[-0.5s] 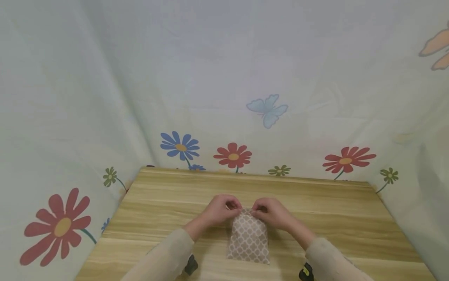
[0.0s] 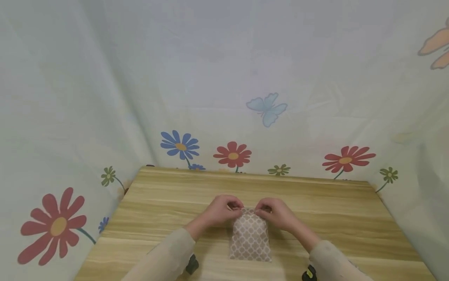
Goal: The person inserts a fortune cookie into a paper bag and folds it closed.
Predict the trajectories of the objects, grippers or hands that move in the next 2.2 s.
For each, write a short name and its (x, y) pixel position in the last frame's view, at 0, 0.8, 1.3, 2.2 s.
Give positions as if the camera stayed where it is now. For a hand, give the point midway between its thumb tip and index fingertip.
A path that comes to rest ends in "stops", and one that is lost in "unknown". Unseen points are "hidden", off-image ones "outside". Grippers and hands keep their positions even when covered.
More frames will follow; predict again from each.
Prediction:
right hand: (251, 210) (258, 212) (260, 212) (258, 215)

